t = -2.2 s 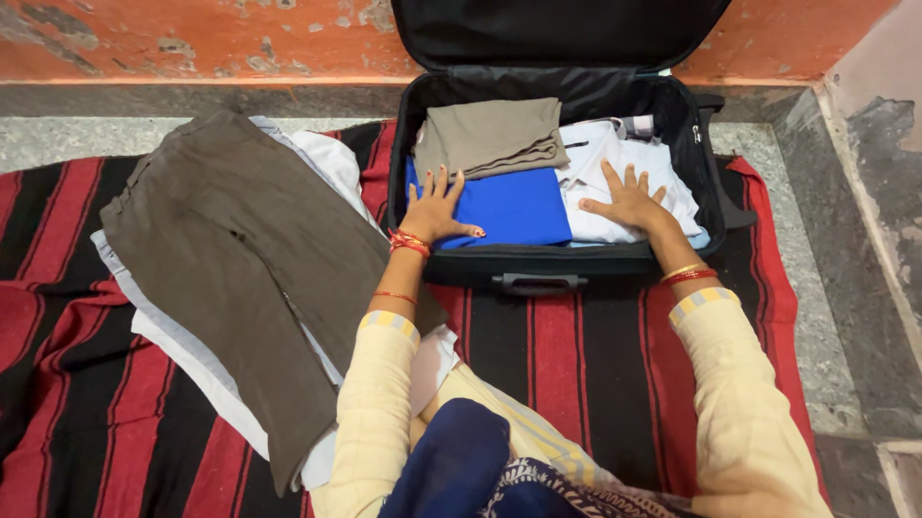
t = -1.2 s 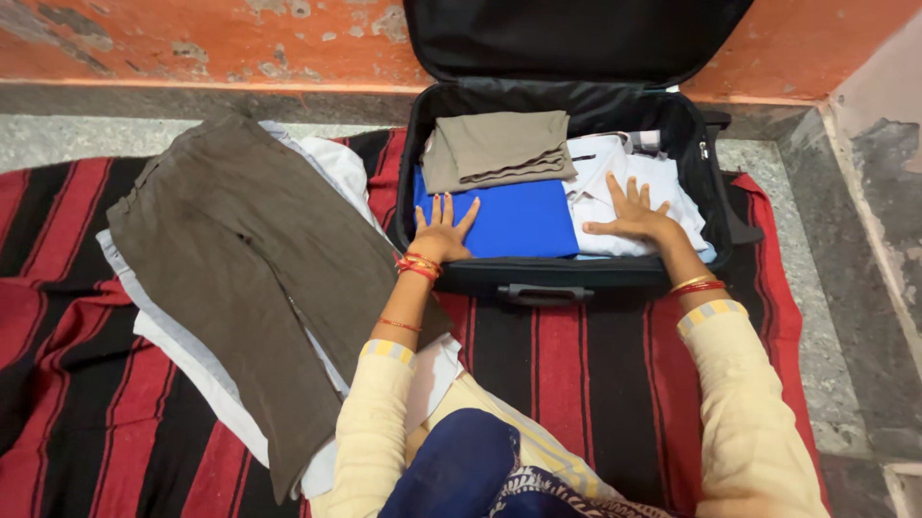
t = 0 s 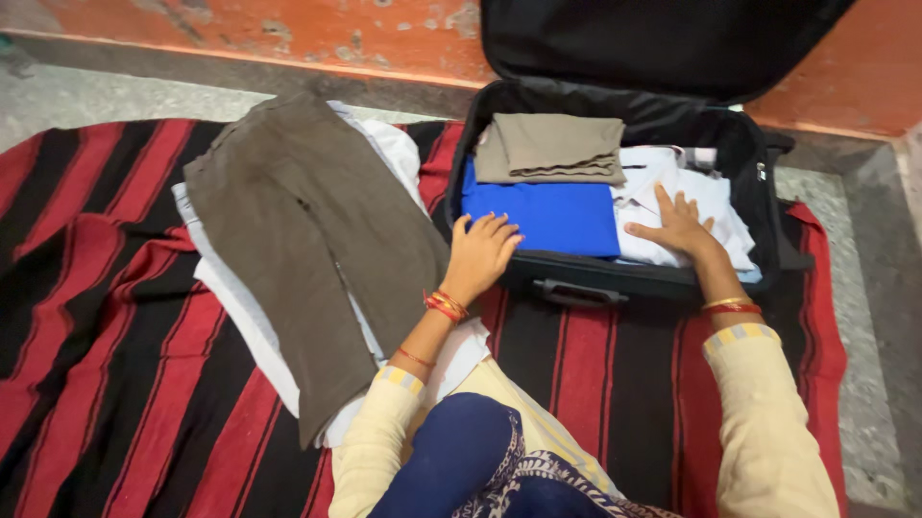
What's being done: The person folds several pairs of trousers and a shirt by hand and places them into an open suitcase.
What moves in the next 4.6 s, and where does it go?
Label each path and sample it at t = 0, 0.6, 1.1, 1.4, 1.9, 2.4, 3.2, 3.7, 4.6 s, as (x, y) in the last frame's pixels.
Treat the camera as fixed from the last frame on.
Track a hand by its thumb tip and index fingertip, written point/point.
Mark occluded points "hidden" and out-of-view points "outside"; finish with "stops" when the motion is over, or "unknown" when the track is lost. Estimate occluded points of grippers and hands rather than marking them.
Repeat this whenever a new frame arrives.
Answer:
left hand: (520, 242)/(515, 227) (464, 357)/(459, 320) (452, 354)/(446, 321) (449, 354)/(444, 325) (378, 327)/(380, 308) (380, 361)/(372, 342) (317, 394)/(274, 388) (281, 398)/(271, 396) (356, 401)/(359, 378)
right hand: (628, 234)/(659, 187) (627, 241)/(656, 193) (633, 234)/(660, 197) (607, 225)/(625, 184) (386, 351)/(379, 319) (391, 347)/(383, 325) (388, 367)/(376, 331) (407, 331)/(400, 312) (401, 347)/(384, 328)

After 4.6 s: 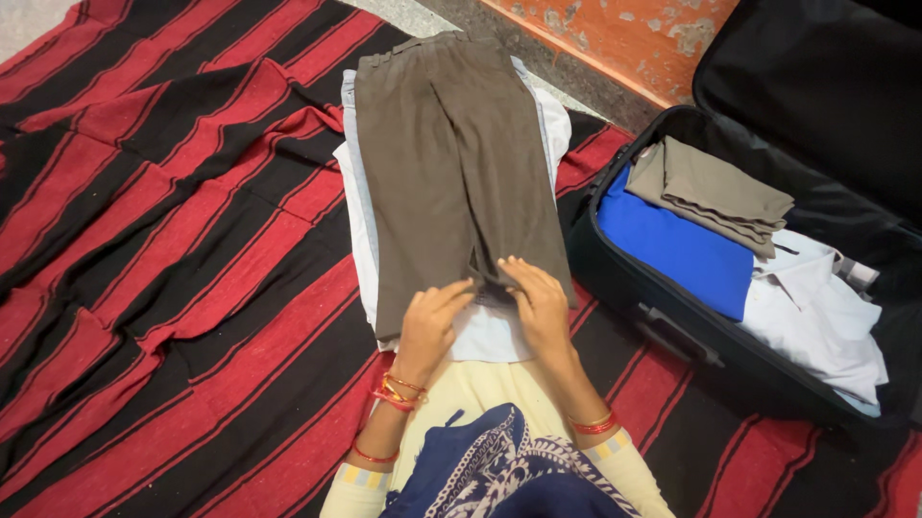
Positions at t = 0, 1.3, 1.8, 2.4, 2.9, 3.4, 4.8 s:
dark olive-brown trousers: (461, 176) (451, 147) (457, 149) (461, 145) (459, 148) (464, 149) (459, 184)
left hand: (457, 313)/(470, 294) (430, 182)/(423, 140) (455, 225)/(459, 194) (450, 206)/(437, 201) (437, 198)/(401, 181) (408, 199)/(405, 189) (499, 347)/(503, 344)
right hand: (512, 288)/(506, 264) (525, 182)/(532, 151) (483, 238)/(492, 199) (479, 224)/(492, 215) (473, 227)/(496, 229) (490, 230)/(499, 224) (559, 251)/(565, 248)

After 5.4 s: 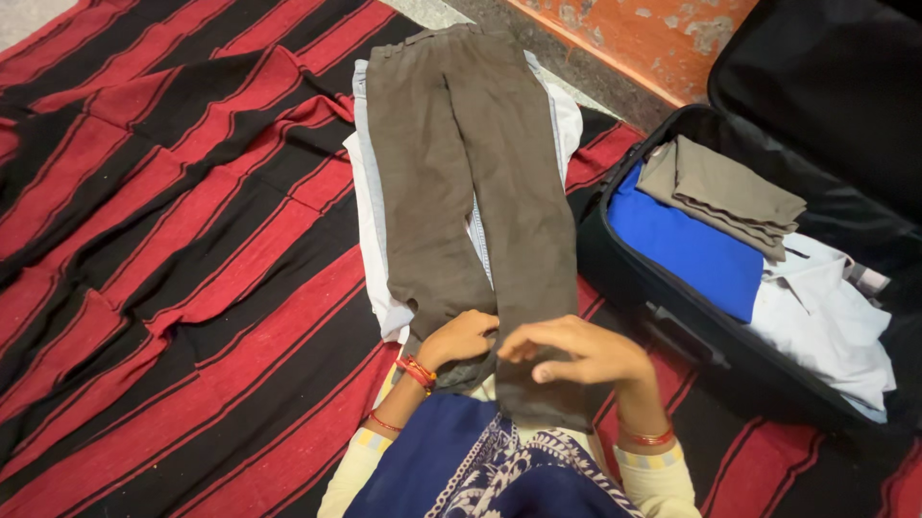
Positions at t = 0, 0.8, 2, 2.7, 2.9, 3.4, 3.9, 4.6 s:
left hand: (492, 340)/(498, 332) (484, 385)/(497, 389) (481, 283)/(475, 256) (488, 288)/(490, 264) (488, 287)/(490, 261) (487, 289)/(492, 271) (418, 269)/(417, 260) (394, 276)/(394, 265)
right hand: (532, 381)/(508, 354) (498, 278)/(498, 269) (501, 278)/(498, 267) (488, 286)/(498, 285) (493, 285)/(501, 285) (495, 284)/(503, 287) (531, 267)/(538, 259) (576, 275)/(574, 270)

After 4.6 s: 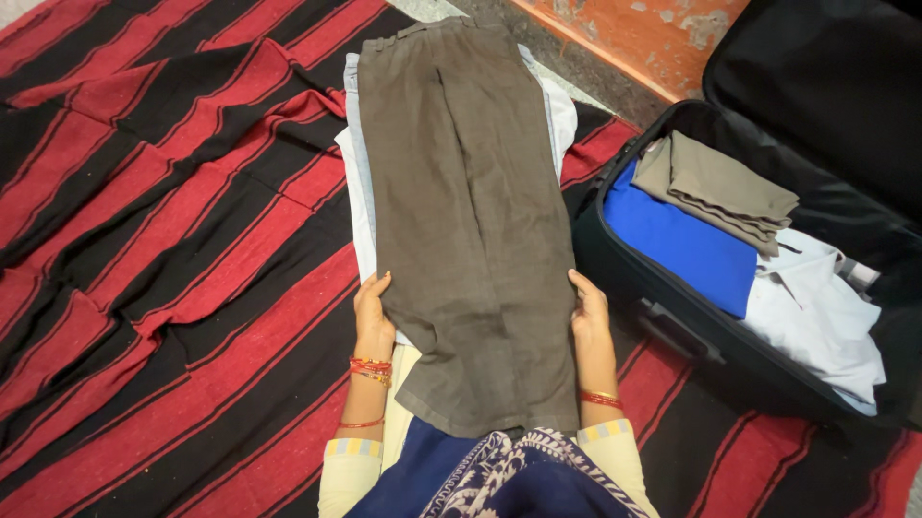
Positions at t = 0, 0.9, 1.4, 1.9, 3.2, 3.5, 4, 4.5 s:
left hand: (389, 276)/(389, 264) (470, 277)/(466, 256) (477, 288)/(477, 273) (468, 284)/(477, 284) (458, 220)/(455, 205) (457, 198)/(453, 191) (451, 195)/(423, 186) (447, 205)/(420, 196)
right hand: (572, 274)/(570, 269) (479, 258)/(480, 251) (471, 263)/(473, 261) (481, 266)/(478, 259) (512, 326)/(513, 316) (528, 360)/(525, 351) (563, 373)/(561, 356) (496, 210)/(502, 191)

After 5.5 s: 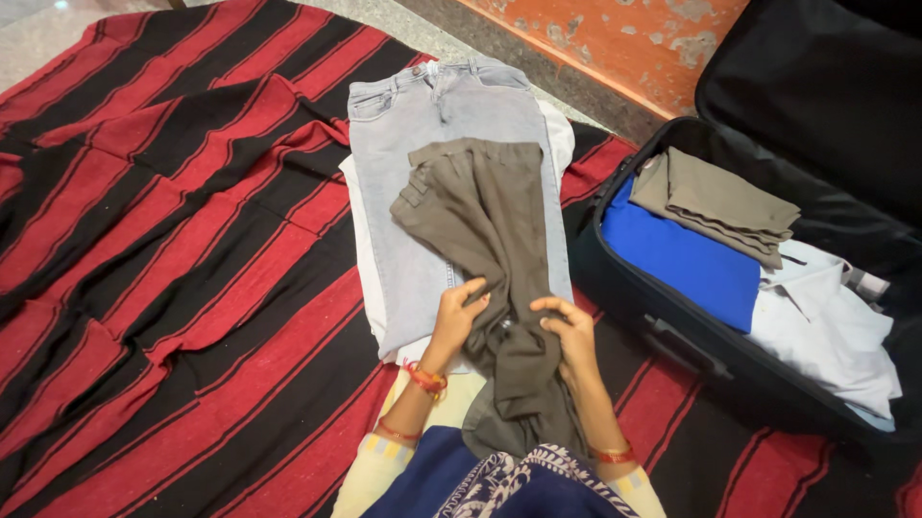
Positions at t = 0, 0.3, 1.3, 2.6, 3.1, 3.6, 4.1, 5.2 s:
dark olive-brown trousers: (501, 273) (505, 292) (499, 288) (498, 301) (492, 308) (492, 310) (489, 306) (485, 241)
left hand: (487, 299)/(487, 283) (467, 352)/(476, 340) (418, 227)/(382, 227) (441, 226)/(424, 204) (481, 236)/(475, 202) (478, 231)/(490, 223) (460, 233)/(448, 202) (417, 85)/(395, 54)
right hand: (542, 328)/(535, 309) (558, 372)/(547, 362) (536, 244)/(548, 216) (460, 253)/(437, 218) (483, 229)/(487, 207) (493, 228)/(491, 215) (488, 254)/(492, 229) (531, 314)/(537, 298)

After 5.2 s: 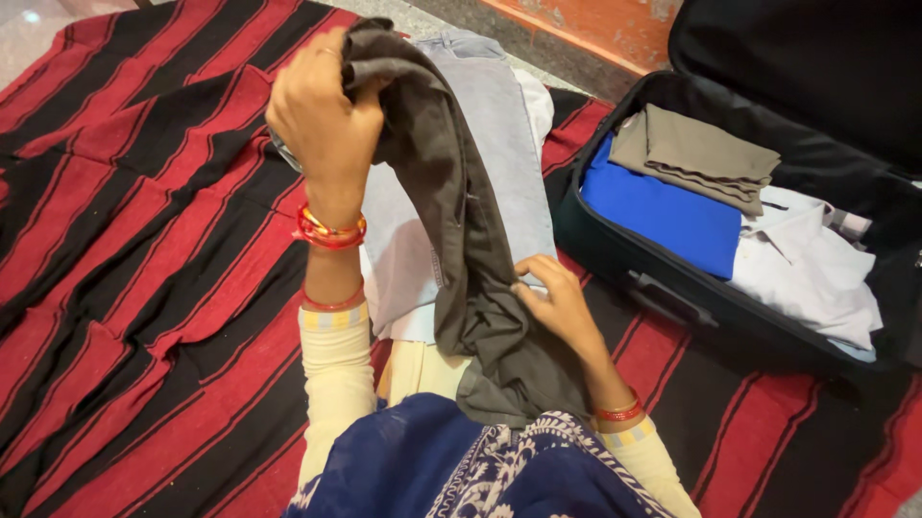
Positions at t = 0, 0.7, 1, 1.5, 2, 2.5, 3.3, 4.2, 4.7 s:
dark olive-brown trousers: (461, 216) (459, 223) (457, 223) (383, 219) (464, 144) (469, 176) (512, 183) stops
left hand: (373, 64)/(346, 34) (336, 17)/(292, 7) (318, 14)/(272, 11) (110, 44)/(30, 40) unknown
right hand: (517, 286)/(522, 270) (471, 323)/(441, 298) (429, 331)/(437, 305) (575, 338)/(584, 341) (543, 179)/(533, 159) (534, 231)/(538, 198) (589, 324)/(597, 293) (587, 328)/(603, 313) (600, 346)/(596, 322)

